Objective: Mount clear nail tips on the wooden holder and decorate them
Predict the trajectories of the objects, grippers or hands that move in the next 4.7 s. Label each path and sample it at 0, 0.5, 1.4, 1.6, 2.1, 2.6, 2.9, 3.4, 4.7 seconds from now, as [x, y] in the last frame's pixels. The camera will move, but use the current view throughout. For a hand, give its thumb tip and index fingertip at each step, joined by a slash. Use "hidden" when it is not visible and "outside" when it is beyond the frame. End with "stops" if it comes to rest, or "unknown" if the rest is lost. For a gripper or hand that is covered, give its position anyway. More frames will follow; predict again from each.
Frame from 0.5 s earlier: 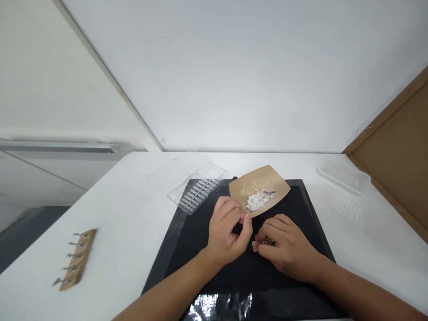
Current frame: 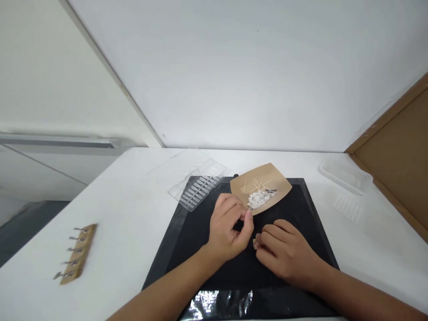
sprue strip of clear nail tips: [348, 208] [348, 208] [348, 208] [348, 208] [348, 208] [347, 204] [342, 198] [329, 195] [308, 198]
left hand: [248, 210]/[247, 226] [248, 209]/[244, 226] [247, 208]/[246, 223] [247, 207]/[247, 222] [235, 201]/[242, 205] [237, 201]/[242, 202] [239, 202]/[243, 203] [238, 201]/[237, 195] [240, 206]/[241, 198]
right hand: [259, 242]/[266, 255] [259, 245]/[264, 256] [276, 226]/[279, 232] [303, 195]/[305, 199] [349, 186]/[351, 190] [333, 194]/[341, 197] [329, 200]/[334, 194] [317, 200]/[318, 187] [299, 210]/[297, 189]

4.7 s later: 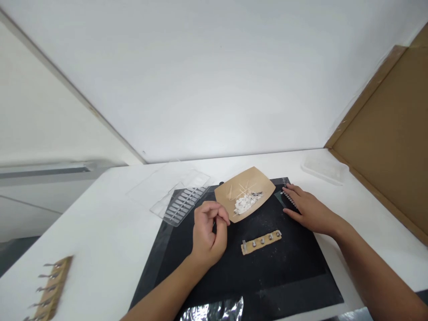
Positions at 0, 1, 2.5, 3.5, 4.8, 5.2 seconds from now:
sprue strip of clear nail tips: [289, 197] [289, 183] [289, 184] [301, 169] [299, 163] [290, 162]
left hand: [222, 215]/[220, 207] [221, 215]/[222, 208] [220, 215]/[220, 209] [218, 215]/[222, 212] [219, 217]/[224, 224] [220, 215]/[228, 220]
right hand: [285, 209]/[282, 189] [281, 185]/[284, 172] [286, 189]/[288, 193] [294, 180]/[293, 184] [295, 180]/[294, 184] [289, 184]/[287, 188]

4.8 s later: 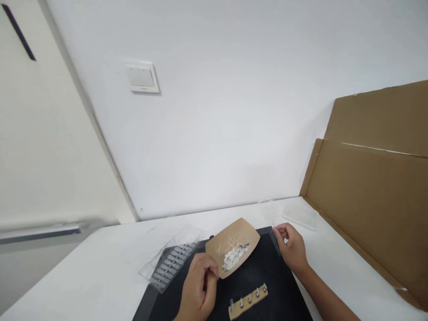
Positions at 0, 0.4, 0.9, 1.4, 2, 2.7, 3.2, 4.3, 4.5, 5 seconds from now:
sprue strip of clear nail tips: [270, 214] [264, 214] [237, 242] [230, 249] [225, 255] [231, 271] [231, 278] [228, 275] [227, 275] [227, 280]
left hand: [212, 269]/[216, 276] [213, 266]/[219, 270] [223, 271]/[227, 255] [231, 268]/[232, 270] [230, 266]/[232, 275] [241, 283]/[242, 282] [241, 288]/[243, 291] [238, 278]/[239, 279] [239, 278]/[241, 281] [238, 280]/[240, 284]
right hand: [275, 228]/[276, 232] [270, 232]/[271, 237] [252, 266]/[254, 274] [244, 283]/[247, 286] [244, 288]/[248, 291] [249, 274]/[251, 278] [248, 275]/[251, 274] [247, 285]/[243, 261] [246, 286]/[242, 262] [244, 290]/[241, 275]

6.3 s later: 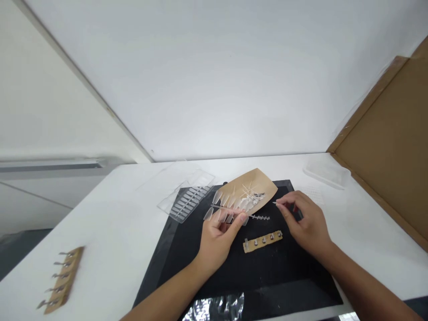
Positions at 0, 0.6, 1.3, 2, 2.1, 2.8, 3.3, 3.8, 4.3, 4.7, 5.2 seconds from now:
sprue strip of clear nail tips: [231, 209] [230, 210] [236, 216] [238, 219] [238, 219] [237, 219] [237, 222] [240, 226] [238, 218] [245, 204] [285, 182]
clear nail tip: [276, 202] [283, 195] hidden hidden hidden hidden hidden hidden hidden hidden [292, 215]
left hand: [244, 215]/[243, 215] [245, 216]/[242, 216] [251, 222]/[250, 222] [251, 224]/[254, 224] [251, 225]/[255, 224] [250, 224]/[253, 225] [251, 225]/[254, 224] [255, 229]/[252, 241] [250, 224]/[251, 223] [248, 221]/[248, 218] [243, 219]/[246, 221]
right hand: [281, 205]/[278, 206] [288, 198]/[284, 197] [253, 234]/[257, 224] [261, 231]/[258, 229] [260, 230]/[259, 228] [262, 231]/[262, 231] [254, 246]/[261, 231] [260, 227]/[259, 226] [258, 233]/[258, 229] [271, 218]/[267, 218] [299, 184]/[299, 187]

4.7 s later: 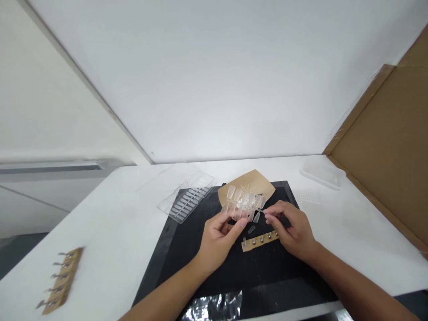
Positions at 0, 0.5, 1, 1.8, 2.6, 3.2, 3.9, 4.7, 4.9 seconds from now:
sprue strip of clear nail tips: [243, 203] [282, 182] [281, 186] stops
clear nail tip: hidden [289, 214] [289, 214] [287, 209] [281, 194] [278, 195] [248, 196] [237, 190] [238, 186]
thin nail file: hidden hidden hidden [215, 221] [214, 203] [214, 190] [242, 184] [238, 188] [239, 184]
left hand: [246, 219]/[246, 217] [241, 218]/[244, 220] [230, 208]/[230, 212] [197, 195]/[193, 195] [216, 212]/[207, 215] [207, 203]/[204, 207] [232, 202]/[235, 198] [232, 206]/[234, 208] [232, 204]/[234, 205]
right hand: [268, 216]/[265, 216] [295, 184]/[296, 187] [289, 200]/[293, 203] [290, 207]/[288, 211] [285, 197]/[281, 197] [280, 198]/[278, 199] [251, 195]/[255, 201] [242, 188]/[245, 195] [243, 185]/[246, 193]

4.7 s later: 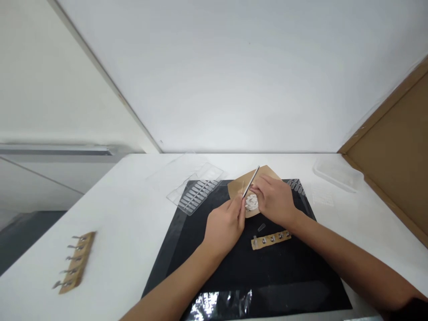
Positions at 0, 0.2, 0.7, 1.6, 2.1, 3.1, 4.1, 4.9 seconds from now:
clear nail tip: [251, 186] [253, 182] [249, 188] [247, 194] [250, 181] [253, 180] [249, 186] [264, 193]
thin nail file: [250, 184] [252, 180] [249, 181] [251, 182] [248, 179] [249, 181] [250, 181] [225, 173]
left hand: [244, 202]/[245, 204] [245, 201]/[245, 201] [243, 202]/[245, 202] [245, 202]/[246, 208] [244, 201]/[244, 209] [244, 204]/[244, 212] [243, 202]/[245, 206] [219, 190]/[216, 186]
right hand: [255, 184]/[258, 192] [256, 181]/[260, 190] [253, 187]/[255, 194] [251, 187]/[255, 196] [253, 182]/[256, 191] [253, 181]/[257, 191] [253, 185]/[254, 194] [268, 190]/[274, 197]

